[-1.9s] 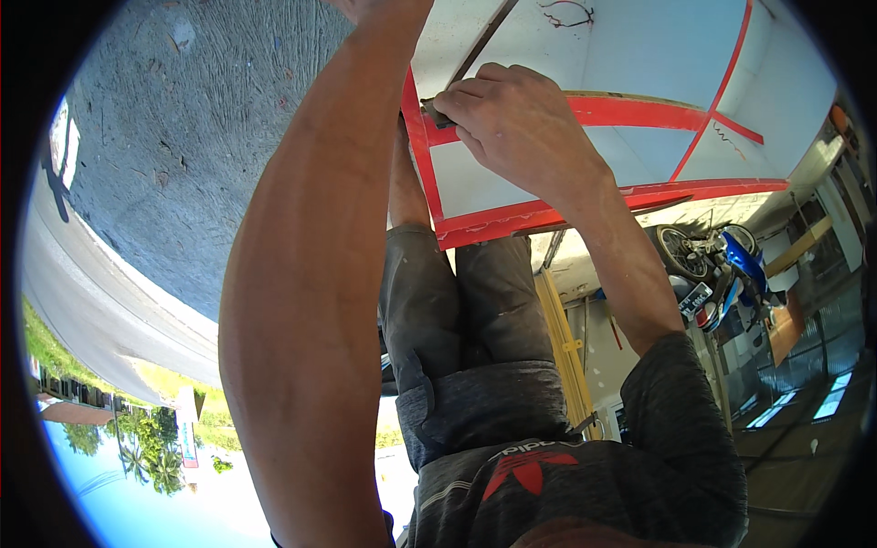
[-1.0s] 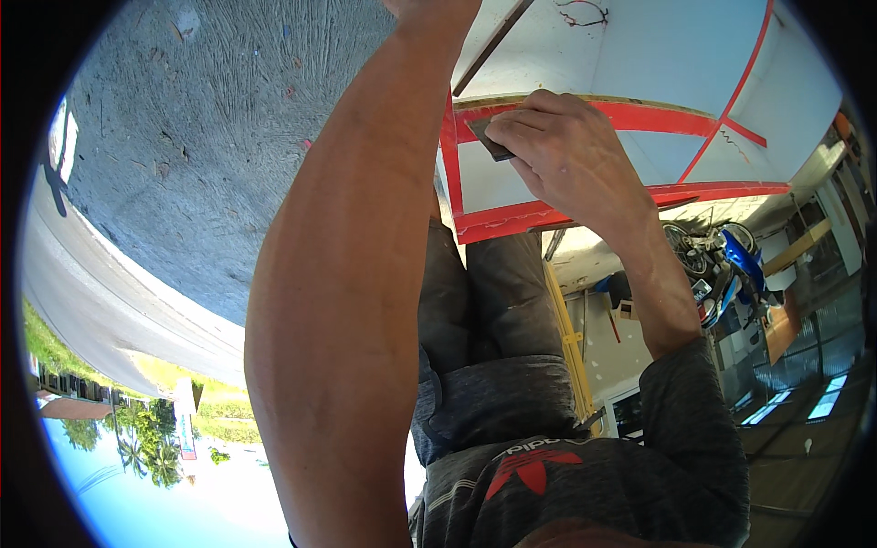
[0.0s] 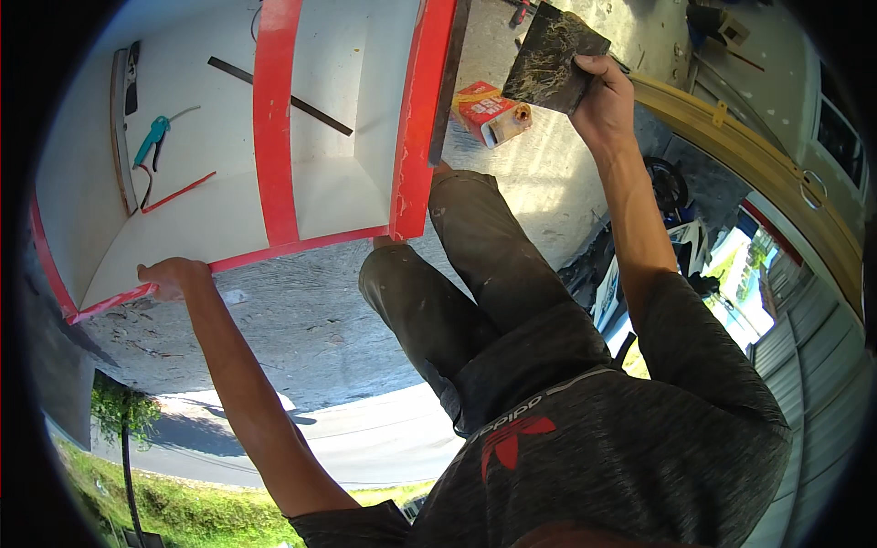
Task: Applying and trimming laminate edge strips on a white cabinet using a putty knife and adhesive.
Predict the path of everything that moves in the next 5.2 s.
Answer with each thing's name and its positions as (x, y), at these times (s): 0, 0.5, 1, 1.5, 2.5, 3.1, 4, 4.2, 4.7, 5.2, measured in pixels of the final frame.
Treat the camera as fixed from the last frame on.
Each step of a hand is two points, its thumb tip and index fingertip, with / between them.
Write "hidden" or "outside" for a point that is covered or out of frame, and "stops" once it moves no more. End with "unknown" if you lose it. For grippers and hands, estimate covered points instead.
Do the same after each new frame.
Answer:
dark square putty scraper: (555, 59) (518, 274) (501, 213) (498, 169) (472, 157) (472, 161) (484, 152) (476, 148) (484, 150) (548, 183)
red and yellow glue can: (491, 114) (491, 114) (486, 113) (468, 143) (459, 156) (465, 156) (459, 158) (456, 157) (452, 157) (502, 136)
left hand: (140, 264)/(160, 273) (301, 257)/(296, 261) (474, 141)/(474, 98) (448, 165)/(455, 120) (446, 182)/(455, 143) (451, 178)/(463, 147) (449, 186)/(458, 148) (443, 187)/(453, 148) (439, 193)/(445, 153) (491, 162)/(492, 123)
right hand: (576, 56)/(558, 35) (523, 268)/(520, 264) (513, 212)/(504, 211) (508, 164)/(505, 161) (479, 153)/(476, 155) (478, 156)/(476, 157) (493, 149)/(489, 148) (484, 145)/(484, 150) (488, 153)/(488, 153) (555, 188)/(554, 180)

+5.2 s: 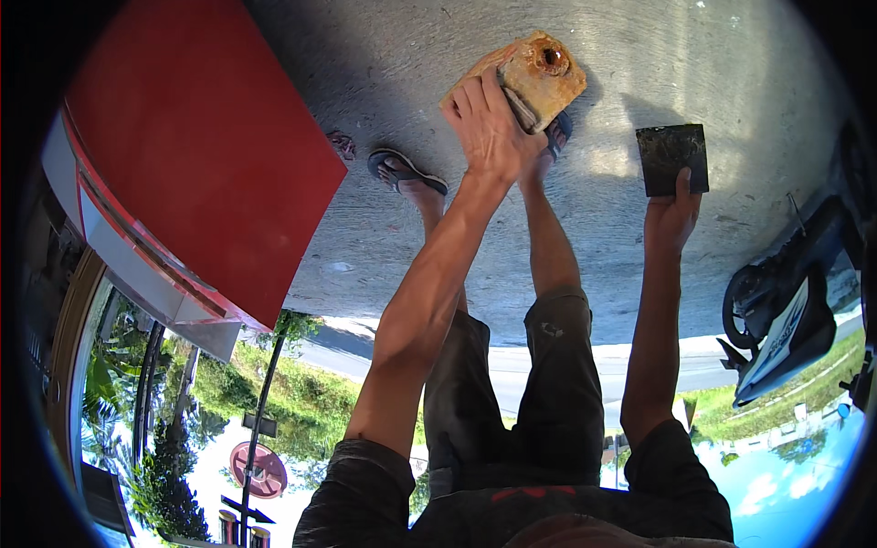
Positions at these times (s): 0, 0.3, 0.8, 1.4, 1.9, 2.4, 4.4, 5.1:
dark square putty scraper: (673, 159) (692, 214) (674, 138) hidden (98, 196) (103, 171) (96, 190) (88, 182)
red and yellow glue can: (521, 85) (587, 33) (564, 18) stops
left hand: (538, 129)/(494, 66) (591, 88)/(561, 18) (256, 287)/(208, 284) (239, 314)/(262, 292) (230, 318)/(260, 291) (223, 314)/(256, 293) (225, 311)/(258, 294) (222, 323)/(245, 309)
right hand: (685, 171)/(687, 153) (704, 224)/(706, 207) (682, 156)/(671, 116) unknown

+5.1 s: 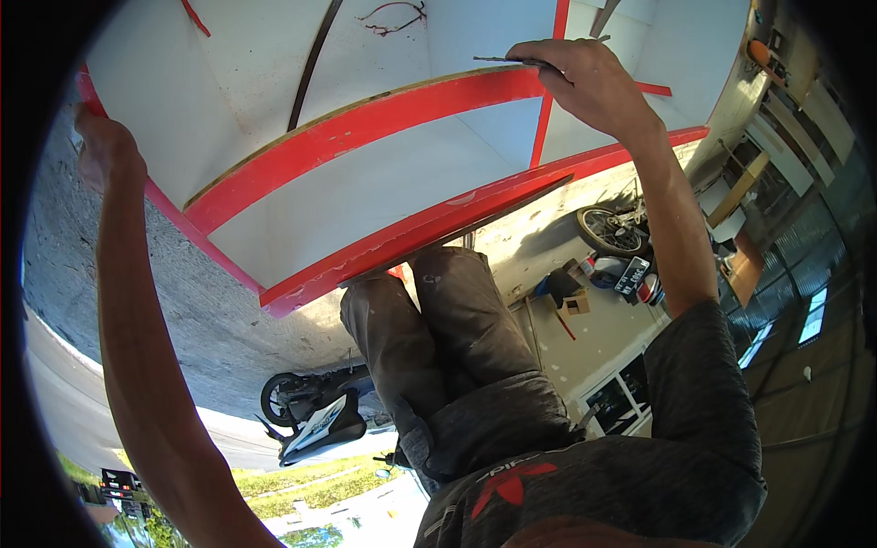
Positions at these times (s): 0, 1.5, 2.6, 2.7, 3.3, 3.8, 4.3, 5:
dark square putty scraper: (518, 60) (486, 70) (479, 58) (482, 57) (503, 35) (504, 63) (539, 33) (536, 32)
right hand: (522, 62)/(491, 51) (521, 74)/(492, 64) (498, 55)/(460, 44) (504, 49)/(471, 39) (534, 39)/(507, 29) (534, 66)/(511, 54) (560, 37)/(541, 27) (557, 41)/(541, 20)

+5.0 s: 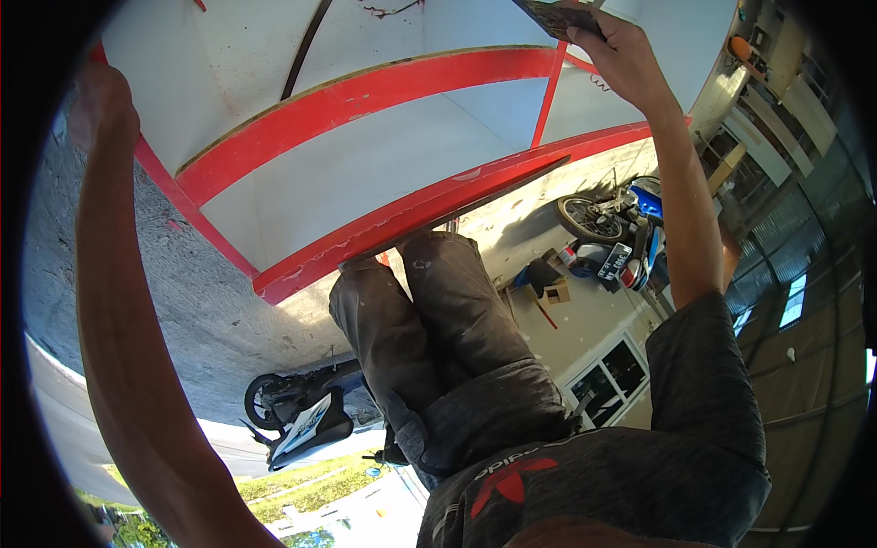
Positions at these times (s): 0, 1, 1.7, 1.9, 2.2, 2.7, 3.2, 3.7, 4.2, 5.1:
dark square putty scraper: (559, 19) (516, 27) (452, 65) (468, 33) (443, 60) (417, 76) (343, 70) (320, 84) (235, 144) (226, 150)
right hand: (579, 29)/(565, 8) (540, 29)/(513, 14) (486, 63)/(459, 53) (501, 35)/(473, 30) (472, 53)/(451, 50) (449, 85)/(427, 68) (375, 74)/(355, 69) (347, 76)/(334, 69) (263, 135)/(251, 128) (227, 187)/(227, 173)

